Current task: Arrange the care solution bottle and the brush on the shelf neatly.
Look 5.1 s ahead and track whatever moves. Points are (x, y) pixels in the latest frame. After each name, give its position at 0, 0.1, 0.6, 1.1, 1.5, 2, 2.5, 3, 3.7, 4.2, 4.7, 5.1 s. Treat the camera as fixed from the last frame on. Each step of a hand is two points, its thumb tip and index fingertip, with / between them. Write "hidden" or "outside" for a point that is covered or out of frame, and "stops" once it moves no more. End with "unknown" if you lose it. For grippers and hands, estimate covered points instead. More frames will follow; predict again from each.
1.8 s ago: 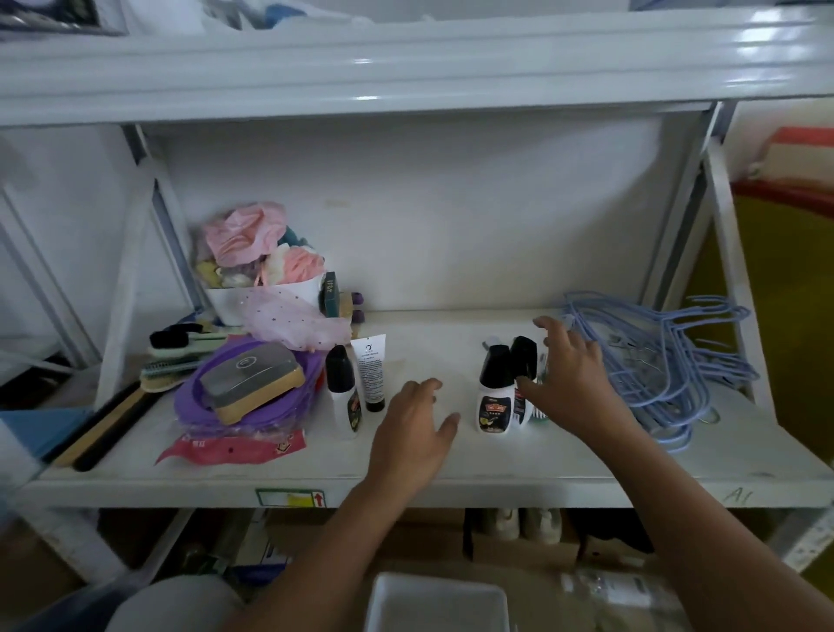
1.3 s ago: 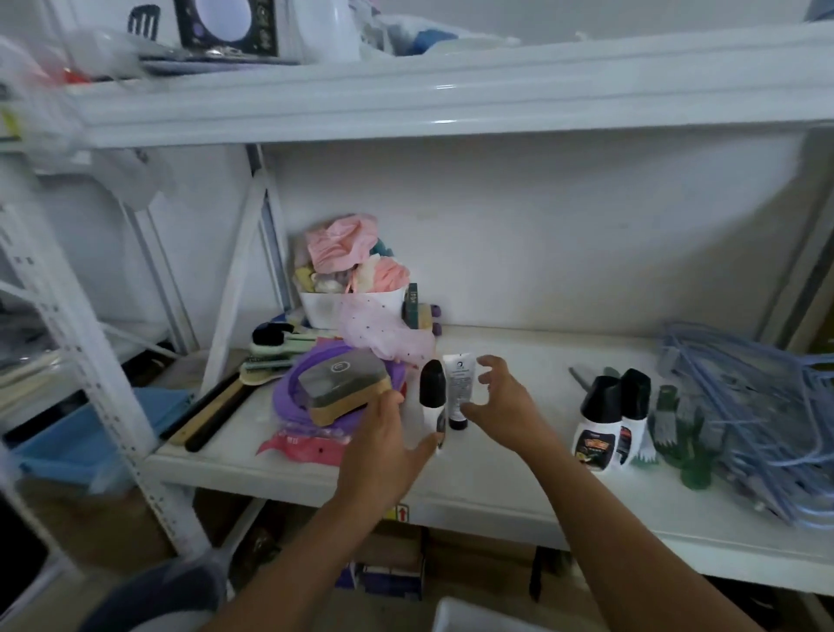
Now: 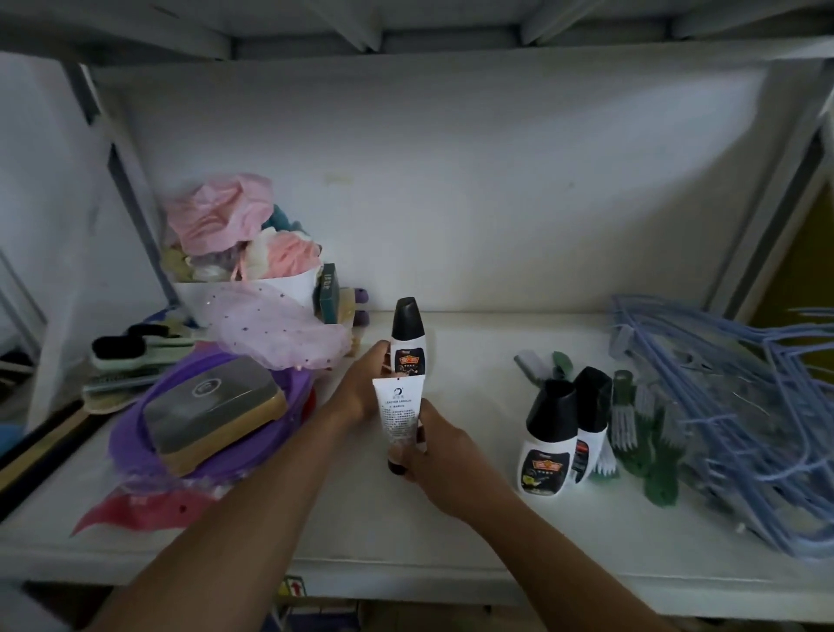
white care solution bottle with black cap: (547, 440) (547, 440) (547, 440) (547, 440) (543, 442) (489, 395) (459, 350) stops
white care solution bottle with black cap: (590, 424) (590, 424) (590, 424) (590, 424) (584, 421) (526, 382) (489, 341) (490, 337) (503, 360) (523, 361) (509, 358) (507, 345)
squeeze tube with yellow-black front and white back: (399, 420) (398, 420) (398, 423) (400, 421) (406, 428) (385, 448) (367, 447) (367, 449) (389, 443) (405, 443) (405, 443) (393, 434)
left hand: (398, 361)/(391, 375) (394, 368)/(398, 370) (346, 428)/(369, 400) (415, 453)/(403, 424) (416, 455)/(413, 423) (392, 480)/(395, 436) (374, 471)/(375, 433) (374, 473)/(375, 432) (393, 465)/(393, 422) (412, 464)/(409, 417) (414, 463)/(413, 419) (396, 457)/(400, 422)
right hand: (394, 444)/(399, 406) (392, 448)/(400, 416) (467, 506)/(470, 501) (552, 463)/(586, 375) (538, 475)/(546, 414) (483, 419)/(501, 378) (455, 367)/(467, 343) (466, 360)/(484, 336) (490, 375)/(504, 354) (510, 397)/(516, 351) (491, 387)/(508, 353) (505, 376)/(518, 347)

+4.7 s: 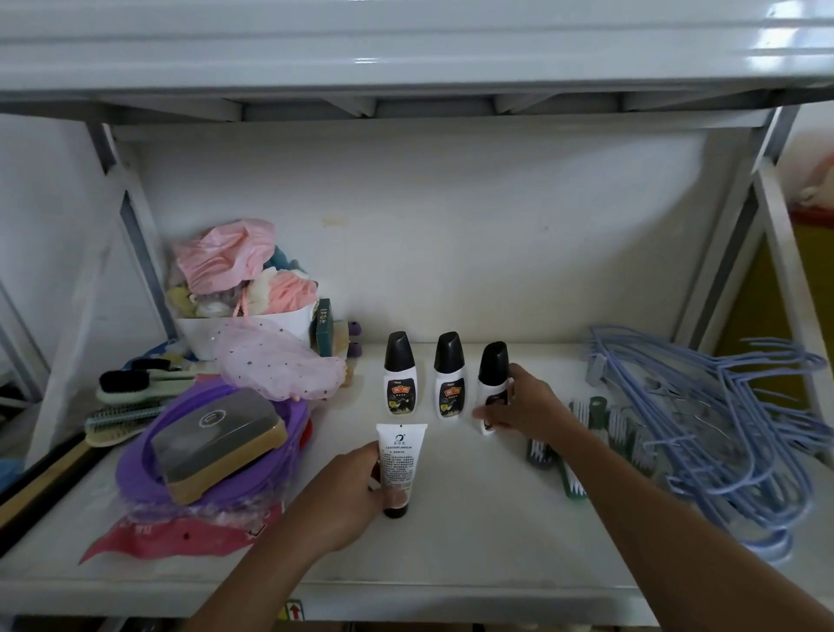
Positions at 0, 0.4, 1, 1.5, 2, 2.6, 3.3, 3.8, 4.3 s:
squeeze tube with yellow-black front and white back: (399, 468) (387, 459) (367, 392) (356, 385) stops
left hand: (406, 486)/(405, 446) (390, 482)/(394, 448) (385, 413)/(367, 401) (378, 423)/(367, 398) (374, 433)/(366, 408) (452, 538)/(433, 468) (477, 530)/(468, 465) (468, 517)/(460, 455) (468, 511)/(458, 450)
right hand: (477, 414)/(492, 382) (490, 404)/(502, 376) (532, 422)/(536, 388) (531, 443)/(541, 399) (535, 451)/(546, 405) (525, 454)/(549, 411) (560, 416)/(574, 407) (552, 401)/(570, 402) (547, 402)/(570, 395)

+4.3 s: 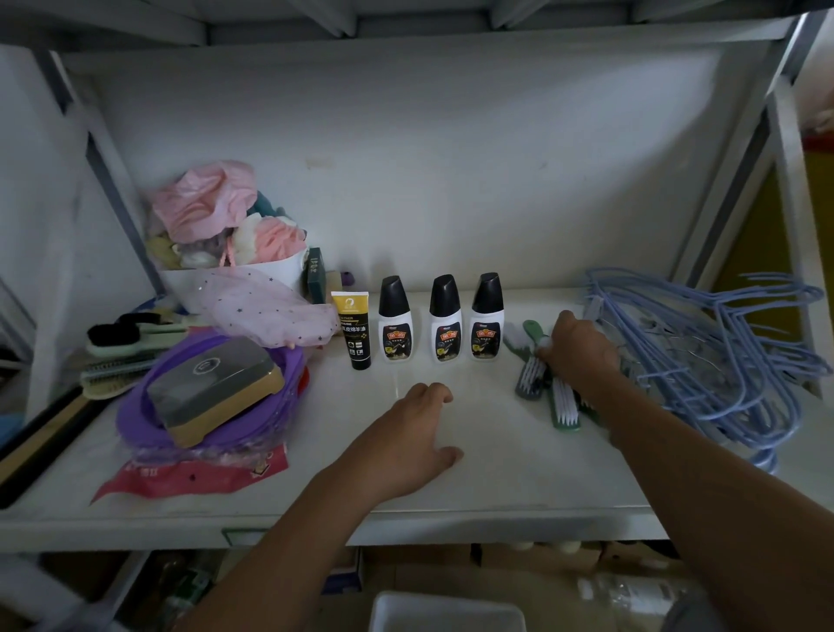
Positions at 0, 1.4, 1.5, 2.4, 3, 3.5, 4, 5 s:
green brush with white bristles: hidden (321, 487) (317, 487) (312, 439) (313, 439) (314, 439) (314, 439) (281, 440)
green brush with white bristles: (562, 395) (562, 395) (562, 395) (562, 395) (562, 395) (552, 396) (503, 376) (369, 438)
left hand: (465, 444)/(455, 389) (391, 465)/(374, 444) (378, 459)/(367, 450) (351, 421)/(332, 428) (392, 414)/(369, 413) (434, 442)/(424, 441) (403, 424)/(395, 424) (340, 443)/(327, 418)
right hand: (543, 343)/(566, 335) (409, 434)/(369, 432) (397, 440)/(359, 439) (456, 418)/(464, 423) (583, 404)/(539, 389) (557, 402)/(543, 378) (492, 357)/(513, 329) (373, 428)/(391, 378)

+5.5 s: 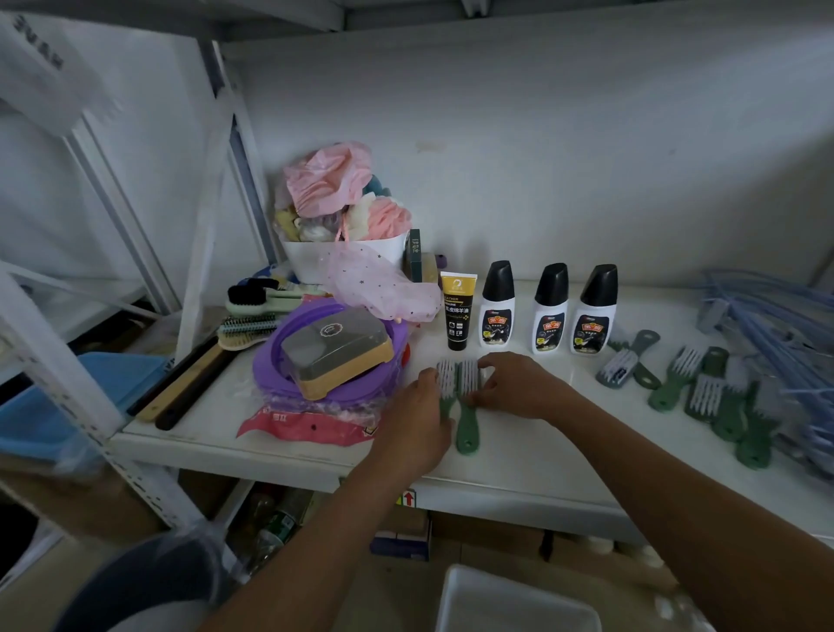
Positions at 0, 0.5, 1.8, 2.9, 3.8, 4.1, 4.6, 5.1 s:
green brush with white bristles: (468, 405) (467, 404) hidden (485, 396) stops
dark green brush with white bristles: (708, 384) (708, 384) (708, 384) hidden (613, 364) (554, 380) (513, 419) (507, 418)
left hand: (453, 413)/(444, 373) (450, 410)/(446, 374) (501, 391)/(501, 359) (550, 412)/(555, 371) (573, 406)/(559, 362) (556, 401)/(557, 421) (471, 389)/(471, 371) (459, 397)/(452, 358)
right hand: (460, 398)/(474, 363) (464, 397)/(468, 364) (594, 378)/(591, 367) (675, 410)/(687, 370) (612, 339)/(612, 325) (546, 342)/(553, 339) (498, 382)/(516, 363) (492, 403)/(489, 361)

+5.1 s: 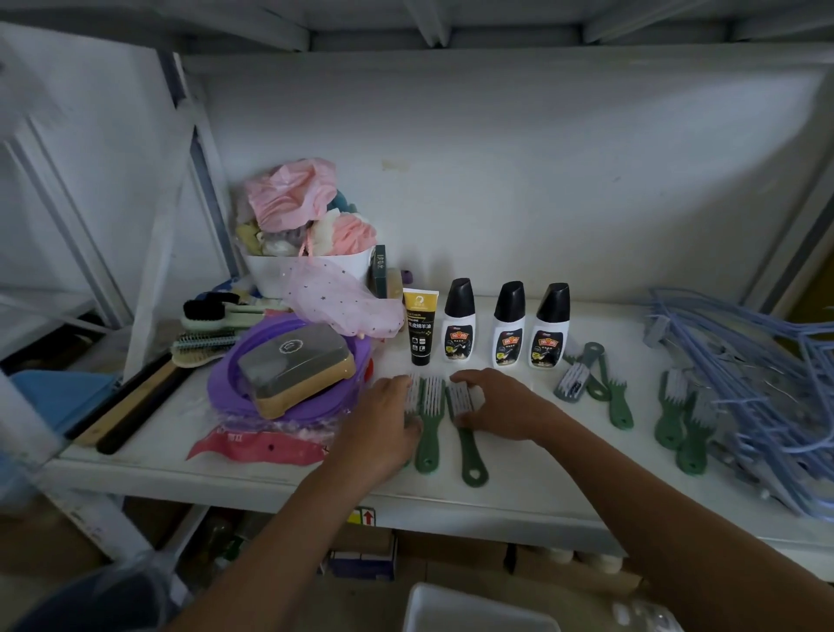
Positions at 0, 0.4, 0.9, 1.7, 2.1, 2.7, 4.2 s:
gray-blue brush with white bristles: (579, 374) (579, 374) (579, 374) (579, 374) (615, 392) (565, 415) (484, 427)
left hand: (420, 413)/(414, 374) (421, 413)/(416, 374) (417, 402)/(415, 374) (457, 412)/(466, 387) (456, 419)/(468, 390) (459, 416)/(464, 383) (418, 406)/(417, 376)
right hand: (453, 418)/(451, 376) (448, 409)/(453, 373) (488, 393)/(494, 371) (604, 407)/(584, 380) (601, 400)/(589, 384) (526, 397)/(533, 372) (475, 413)/(482, 382)

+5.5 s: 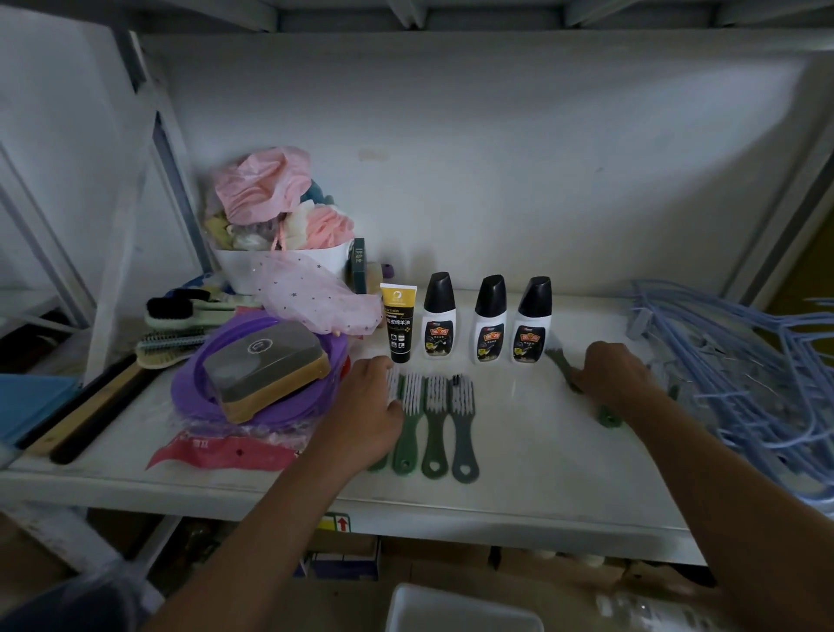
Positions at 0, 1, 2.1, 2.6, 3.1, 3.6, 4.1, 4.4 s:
green brush with white bristles: (392, 401) (392, 401) (383, 417) stops
green brush with white bristles: (566, 367) (585, 409) (500, 430) (491, 429) stops
green brush with white bristles: (610, 413) (610, 413) (610, 413) (610, 413) (610, 413) (610, 413) (625, 401) (598, 418)
left hand: (398, 394)/(393, 354) (403, 395)/(402, 360) (393, 399)/(393, 377) (394, 399)/(392, 374) (397, 402)/(396, 374) (399, 402)/(393, 374) stops
right hand: (568, 370)/(595, 376) (586, 433)/(602, 448) (484, 414)/(488, 382) (478, 415)/(486, 384) (477, 411)/(486, 379) (480, 409)/(494, 373) (620, 372)/(622, 375) (585, 386)/(594, 388)

